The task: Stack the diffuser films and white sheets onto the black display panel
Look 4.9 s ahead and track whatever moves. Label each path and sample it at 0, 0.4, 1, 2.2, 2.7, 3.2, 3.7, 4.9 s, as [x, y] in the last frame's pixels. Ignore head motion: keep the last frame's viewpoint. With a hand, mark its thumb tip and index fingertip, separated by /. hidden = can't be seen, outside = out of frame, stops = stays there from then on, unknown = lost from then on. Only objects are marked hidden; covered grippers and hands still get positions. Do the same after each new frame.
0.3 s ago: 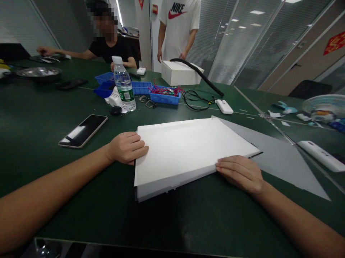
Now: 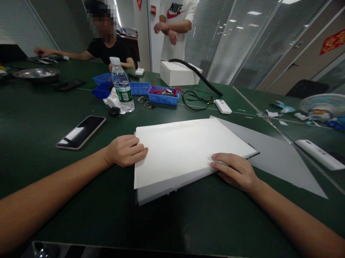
black display panel: [190, 182] [203, 171] [239, 139] [236, 136] [238, 136] [238, 143] [222, 157] [184, 158]
white sheet: [186, 148] [199, 143] [233, 127] [231, 124] [230, 122] [227, 124] [228, 124] [228, 129]
left hand: [141, 151]/[145, 153] [146, 145]/[148, 136] [138, 131]/[136, 130] [138, 131]/[137, 130] [138, 131]/[138, 130] [138, 131]/[138, 130] [135, 126]/[135, 128] [146, 139]/[150, 130]
right hand: [217, 169]/[211, 166] [230, 159]/[229, 161] [256, 143]/[257, 139] [252, 142]/[250, 137] [254, 141]/[253, 137] [269, 154]/[273, 147] [259, 167]/[260, 162] [229, 147]/[228, 138]

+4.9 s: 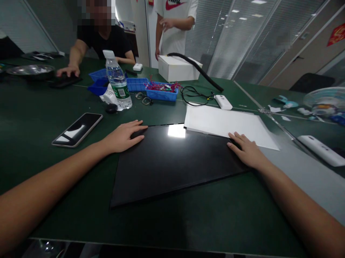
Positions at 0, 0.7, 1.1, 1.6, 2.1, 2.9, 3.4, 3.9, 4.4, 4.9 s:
black display panel: [181, 156] [174, 156] [169, 154] stops
white sheet: [227, 125] [243, 127] [245, 129] [248, 130] [249, 129] [242, 125] [248, 130] stops
translucent diffuser film: hidden hidden hidden hidden [236, 136] [230, 136] [214, 143] [215, 143] [204, 152] [203, 152]
left hand: [144, 137]/[147, 127] [138, 133]/[142, 124] [136, 131]/[139, 123] stops
right hand: [228, 144]/[228, 135] [240, 142]/[247, 142] [235, 140]/[244, 136] [241, 139]/[239, 137] [243, 141]/[245, 141] [241, 137]/[238, 140] [223, 165]/[211, 156] [224, 152]/[218, 146] [219, 163]/[209, 153] [227, 150]/[223, 147]

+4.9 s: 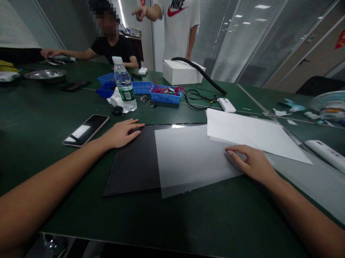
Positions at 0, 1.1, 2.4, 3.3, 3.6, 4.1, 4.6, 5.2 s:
translucent diffuser film: [206, 155] [194, 159] stops
right hand: [230, 153]/[226, 150] [226, 161]/[218, 154] [226, 161]/[218, 156] [226, 162]/[217, 157] stops

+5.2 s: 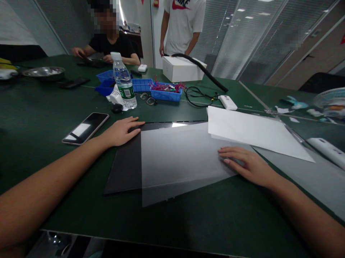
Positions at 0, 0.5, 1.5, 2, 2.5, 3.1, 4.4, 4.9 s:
translucent diffuser film: [195, 156] [195, 156] [192, 156] [185, 157] [179, 158] stops
right hand: [227, 161]/[219, 157] [233, 148]/[234, 139] [229, 151]/[230, 142] [229, 152]/[227, 143] [227, 155]/[223, 146] [228, 153]/[225, 144] [226, 155]/[223, 146] [226, 156]/[223, 146]

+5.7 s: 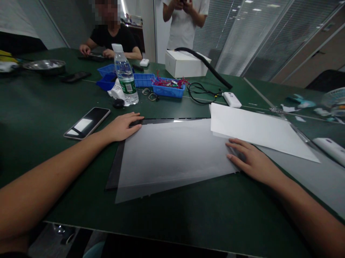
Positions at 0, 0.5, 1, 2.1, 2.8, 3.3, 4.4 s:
black display panel: [176, 148] [176, 148] [176, 148] [176, 148] [177, 149] [178, 143] [180, 140]
translucent diffuser film: [181, 151] [179, 151] [177, 151] [176, 152] [175, 150] [178, 141] [179, 138]
left hand: [141, 126]/[144, 118] [141, 130]/[144, 117] [141, 129]/[144, 117] [137, 122]/[134, 116] [137, 121]/[133, 118] [139, 123]/[136, 112] [144, 130]/[144, 120]
right hand: [229, 155]/[225, 145] [229, 156]/[225, 145] [230, 156]/[225, 147] [228, 153]/[230, 140] [220, 179]/[211, 151] [215, 171]/[211, 147] [237, 144]/[240, 136]

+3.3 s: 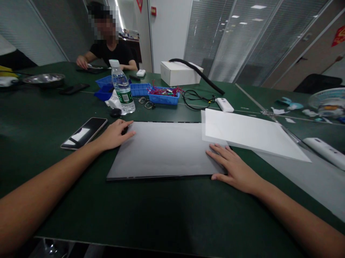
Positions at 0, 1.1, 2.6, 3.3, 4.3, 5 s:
translucent diffuser film: [246, 137] [246, 139] [233, 143] stops
left hand: [136, 131]/[133, 121] [140, 138]/[141, 128] stops
right hand: [211, 176]/[206, 152] [231, 148]/[234, 140] [213, 165]/[211, 150] [216, 164]/[210, 153] [229, 150]/[230, 140] [232, 153]/[233, 140]

